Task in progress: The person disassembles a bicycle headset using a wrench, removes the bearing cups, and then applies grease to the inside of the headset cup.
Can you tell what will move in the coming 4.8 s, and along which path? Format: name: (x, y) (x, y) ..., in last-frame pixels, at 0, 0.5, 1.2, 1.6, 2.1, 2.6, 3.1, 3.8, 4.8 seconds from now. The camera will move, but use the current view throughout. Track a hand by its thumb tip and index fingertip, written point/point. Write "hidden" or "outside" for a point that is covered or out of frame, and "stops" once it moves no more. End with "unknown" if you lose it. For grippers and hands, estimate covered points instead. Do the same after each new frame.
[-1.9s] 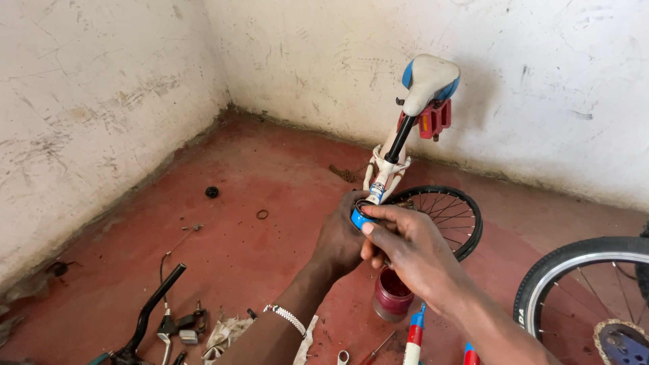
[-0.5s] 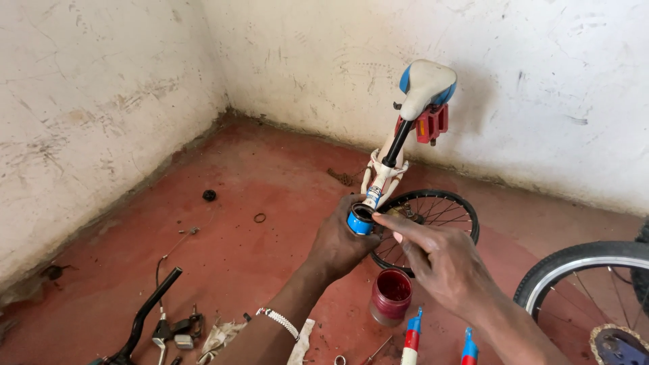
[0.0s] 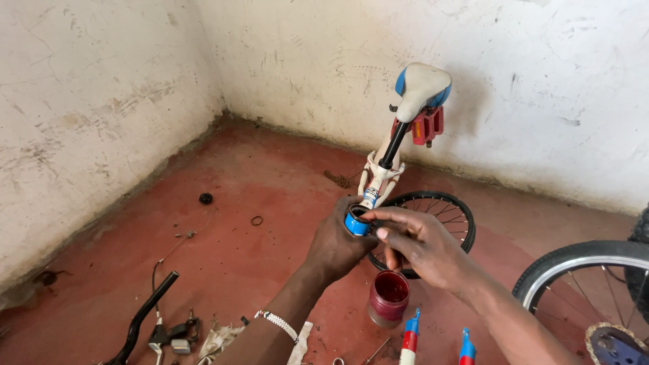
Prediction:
left hand: (377, 235)/(366, 197) (377, 231)/(365, 195) (324, 213)/(338, 228) (351, 260)/(363, 274) (357, 265)/(373, 281) (314, 233)/(351, 259) (330, 204)/(363, 231) stops
right hand: (384, 233)/(364, 216) (397, 230)/(368, 205) (401, 299)/(396, 283) (376, 307)/(371, 303) (371, 300)/(364, 301) (405, 214)/(398, 200) (375, 195)/(361, 195) (391, 196)/(366, 190) (388, 204)/(376, 203)

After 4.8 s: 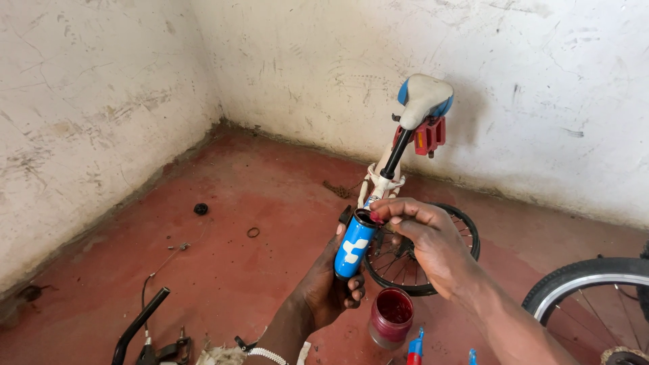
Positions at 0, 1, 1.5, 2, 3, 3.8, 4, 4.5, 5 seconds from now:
right hand: (392, 224)/(379, 222) (372, 236)/(365, 209) (365, 230)/(376, 180) (365, 241)/(384, 185) (361, 241)/(356, 216) (396, 236)/(383, 224) (387, 237)/(371, 220) (394, 239)/(374, 208) (392, 235)/(377, 218)

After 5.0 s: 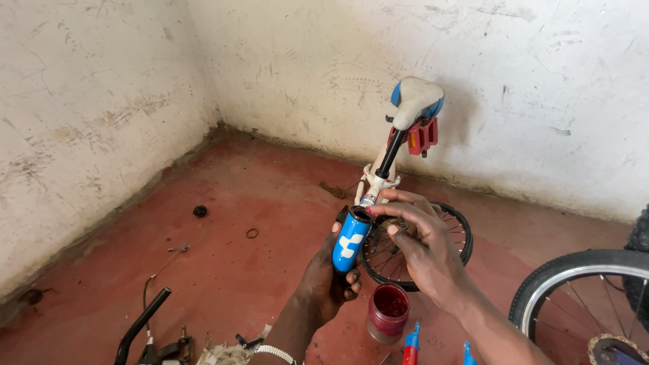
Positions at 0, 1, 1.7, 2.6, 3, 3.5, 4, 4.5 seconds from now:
blue, white and red bicycle frame with saddle: (372, 193) (369, 188) (319, 204) (313, 211) (311, 210) (313, 208) (319, 206) (331, 211)
left hand: (330, 223)/(356, 256) (364, 213)/(349, 205) (266, 213)/(271, 227) (263, 235)/(273, 248) (261, 236)/(269, 245) (265, 235)/(277, 247) (270, 231)/(283, 246) (287, 235)/(303, 241)
right hand: (387, 231)/(372, 216) (392, 257)/(390, 236) (360, 274)/(353, 247) (325, 300)/(302, 258) (327, 292)/(309, 277) (320, 297)/(301, 264) (325, 295)/(311, 241) (363, 303)/(356, 286)

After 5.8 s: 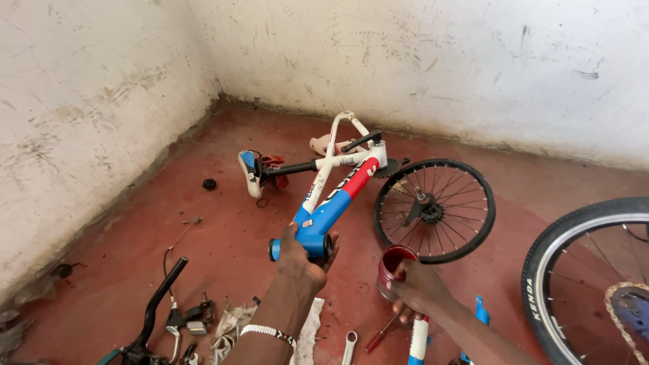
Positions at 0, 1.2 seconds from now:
right hand: (394, 286)/(396, 279) (337, 271)/(323, 248)

